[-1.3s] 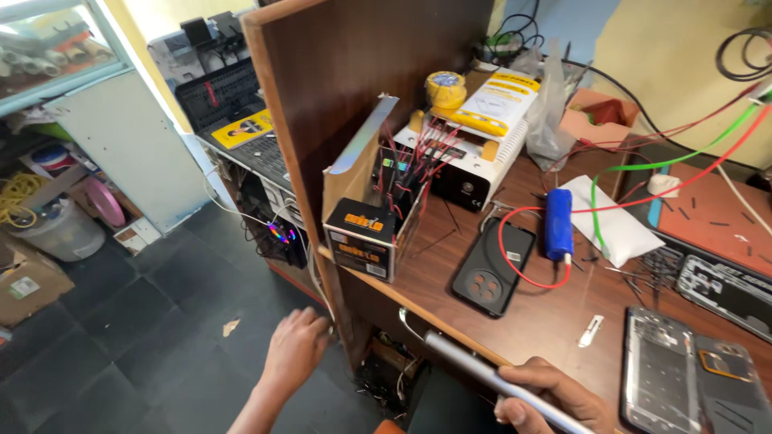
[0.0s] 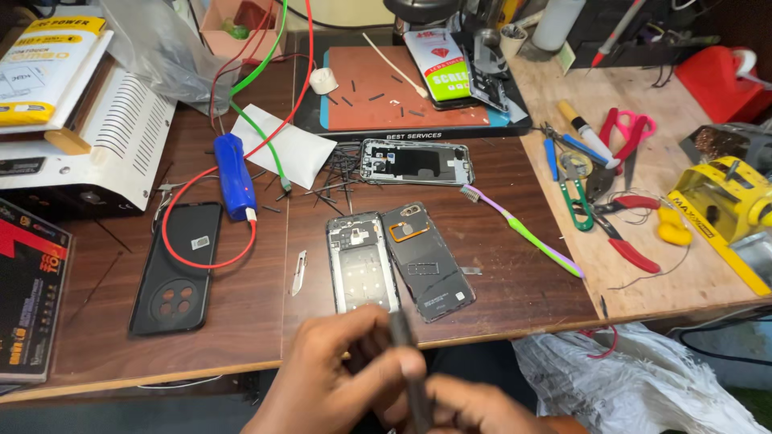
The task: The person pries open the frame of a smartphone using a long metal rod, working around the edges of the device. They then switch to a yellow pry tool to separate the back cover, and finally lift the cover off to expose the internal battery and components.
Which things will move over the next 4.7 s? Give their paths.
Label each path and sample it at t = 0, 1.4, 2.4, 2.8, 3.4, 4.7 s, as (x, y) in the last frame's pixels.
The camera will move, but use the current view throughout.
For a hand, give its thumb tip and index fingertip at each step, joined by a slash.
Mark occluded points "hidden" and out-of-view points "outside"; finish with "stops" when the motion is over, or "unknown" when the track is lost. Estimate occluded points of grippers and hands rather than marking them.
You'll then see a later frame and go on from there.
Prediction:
silver rod-shaped electric screwdriver: (411, 368) (428, 297) (444, 306) (545, 273) (534, 303) (477, 335)
black smartphone with exposed inner frame: (362, 268) (359, 264) (345, 276) (353, 265) (345, 264) (336, 260)
left hand: (398, 348)/(393, 331) (340, 246)/(318, 238) (304, 246)/(359, 240) (292, 236)/(360, 210) (287, 240)/(355, 212) (278, 244)/(350, 211)

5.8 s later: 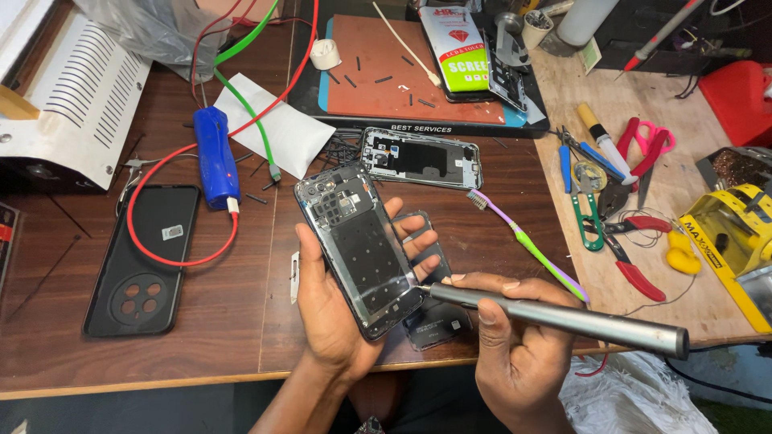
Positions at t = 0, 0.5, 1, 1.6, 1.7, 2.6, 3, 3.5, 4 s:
silver rod-shaped electric screwdriver: (557, 316) (570, 325) (552, 318) (579, 380) (582, 393) (587, 373) (591, 365) (595, 362) (592, 382)
black smartphone with exposed inner frame: (358, 250) (356, 252) (376, 271) (371, 264) stops
left hand: (292, 228)/(394, 205) (289, 231)/(391, 205) (312, 244)/(413, 223) (307, 243)/(411, 222) (305, 246)/(411, 222) (305, 243)/(411, 220) (306, 243)/(413, 219) (308, 243)/(413, 218) (301, 241)/(409, 218)
right hand: (484, 304)/(512, 289) (501, 309)/(528, 294) (487, 304)/(515, 287) (501, 352)/(535, 337) (498, 359)/(537, 345) (506, 344)/(541, 333) (510, 341)/(545, 327) (518, 334)/(551, 325) (514, 362)/(544, 340)

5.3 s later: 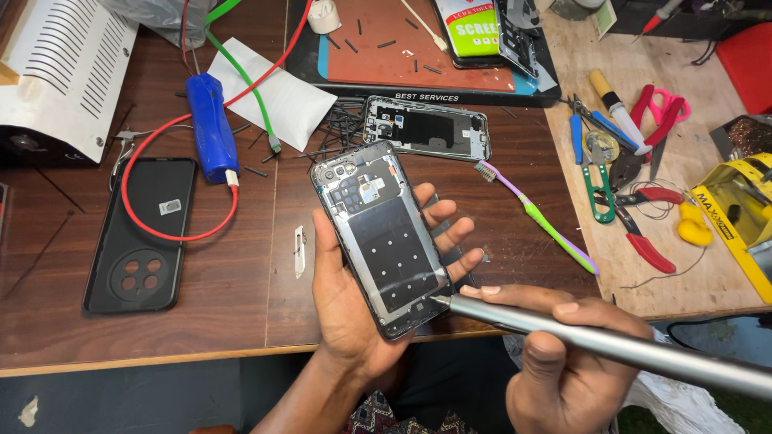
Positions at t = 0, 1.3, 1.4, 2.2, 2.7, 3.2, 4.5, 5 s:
silver rod-shaped electric screwdriver: (609, 345) (582, 355) (575, 342) (579, 317) (586, 308) (589, 273) (569, 349) (573, 354)
left hand: (309, 214)/(425, 191) (315, 215)/(424, 191) (315, 214)/(422, 187) (316, 210)/(419, 181) (316, 209)/(418, 181) (330, 208)/(433, 186) (332, 208)/(434, 189) unknown
right hand: (538, 336)/(568, 311) (490, 330)/(529, 309) (483, 321)/(522, 300) (491, 303)/(530, 284) (507, 299)/(540, 279) (516, 262)/(547, 246) (478, 330)/(514, 308) (482, 327)/(518, 309)

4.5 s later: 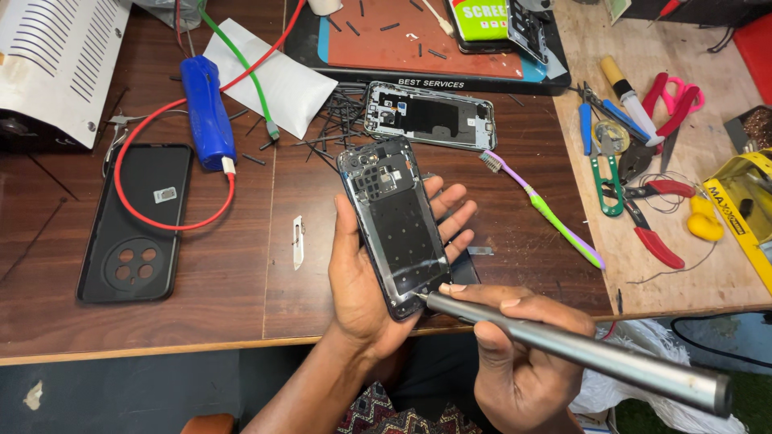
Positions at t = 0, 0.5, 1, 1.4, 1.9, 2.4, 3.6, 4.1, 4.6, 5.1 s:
silver rod-shaped electric screwdriver: (574, 347) (578, 352) (586, 345) (596, 342) (605, 285) (582, 369) (584, 385) (588, 383) (601, 291) (581, 385)
right hand: (480, 326)/(518, 303) (484, 322)/(521, 305) (491, 321)/(528, 300) (505, 323)/(542, 299) (525, 260)/(564, 247) (489, 360)/(523, 326) (477, 357)/(520, 325) (495, 362)/(536, 330) (526, 269)/(565, 258) (487, 371)/(525, 328)

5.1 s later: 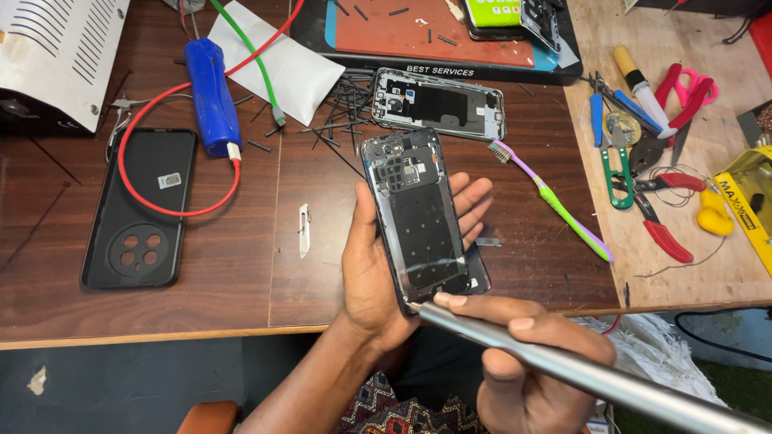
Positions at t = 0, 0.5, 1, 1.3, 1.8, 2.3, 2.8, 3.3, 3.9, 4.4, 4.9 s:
silver rod-shaped electric screwdriver: (591, 375) (587, 371) (584, 375) (549, 380) (552, 383) (584, 381) (616, 366) (609, 382) (619, 359) (624, 291) (653, 275)
black smartphone with exposed inner frame: (415, 221) (415, 220) (416, 222) (411, 221) (415, 222) (419, 226) (418, 232) (417, 231) (415, 232) (416, 236) (421, 266)
left hand: (352, 187)/(462, 178) (353, 188)/(464, 179) (352, 187)/(464, 178) (349, 189)/(460, 178) (353, 190)/(460, 178) (360, 190)/(458, 174) (364, 192)/(459, 179) (361, 191)/(456, 178) (360, 191)/(456, 178) (363, 192)/(458, 182) (359, 203)/(461, 193)
right hand: (496, 361)/(534, 319) (486, 356)/(525, 315) (485, 357)/(522, 320) (465, 354)/(506, 323) (475, 354)/(518, 323) (487, 355)/(533, 325) (558, 356)/(591, 326) (504, 368)/(536, 331) (539, 342)/(579, 311) (537, 264)/(577, 250) (561, 254)/(599, 240)

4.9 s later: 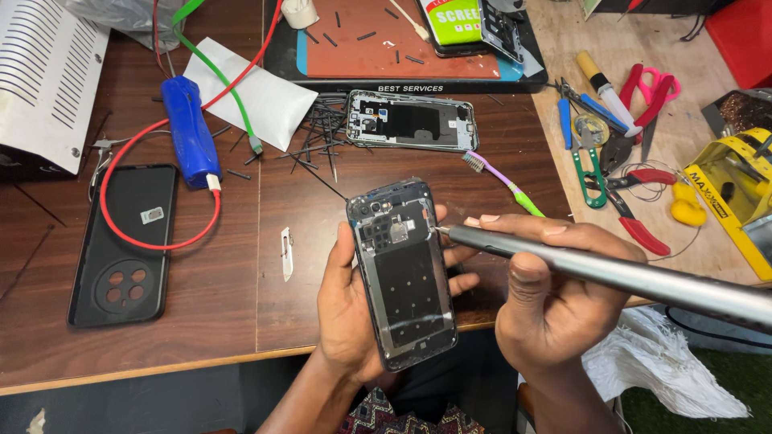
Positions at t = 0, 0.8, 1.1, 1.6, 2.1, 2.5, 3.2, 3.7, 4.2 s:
silver rod-shaped electric screwdriver: (609, 271) (603, 282) (604, 292) (597, 285) (589, 274) (590, 279) (607, 270) (598, 230) (600, 232)
black smartphone with exposed inner frame: (402, 278) (404, 283) (407, 284) (407, 288) (405, 289) (404, 289) (405, 290) stops
left hand: (338, 222)/(435, 205) (344, 227)/(443, 215) (347, 229)/(443, 217) (341, 229)/(444, 224) (330, 222)/(443, 217) (330, 223)/(442, 218) (330, 221)/(445, 216) (337, 218)/(447, 214) (341, 219)/(443, 203)
right hand: (523, 258)/(561, 241) (525, 276)/(564, 251) (516, 276)/(560, 254) (495, 263)/(536, 248) (488, 258)/(528, 236) (491, 260)/(529, 243) (511, 252)/(549, 241) (504, 225)/(541, 201) (493, 224)/(535, 207)

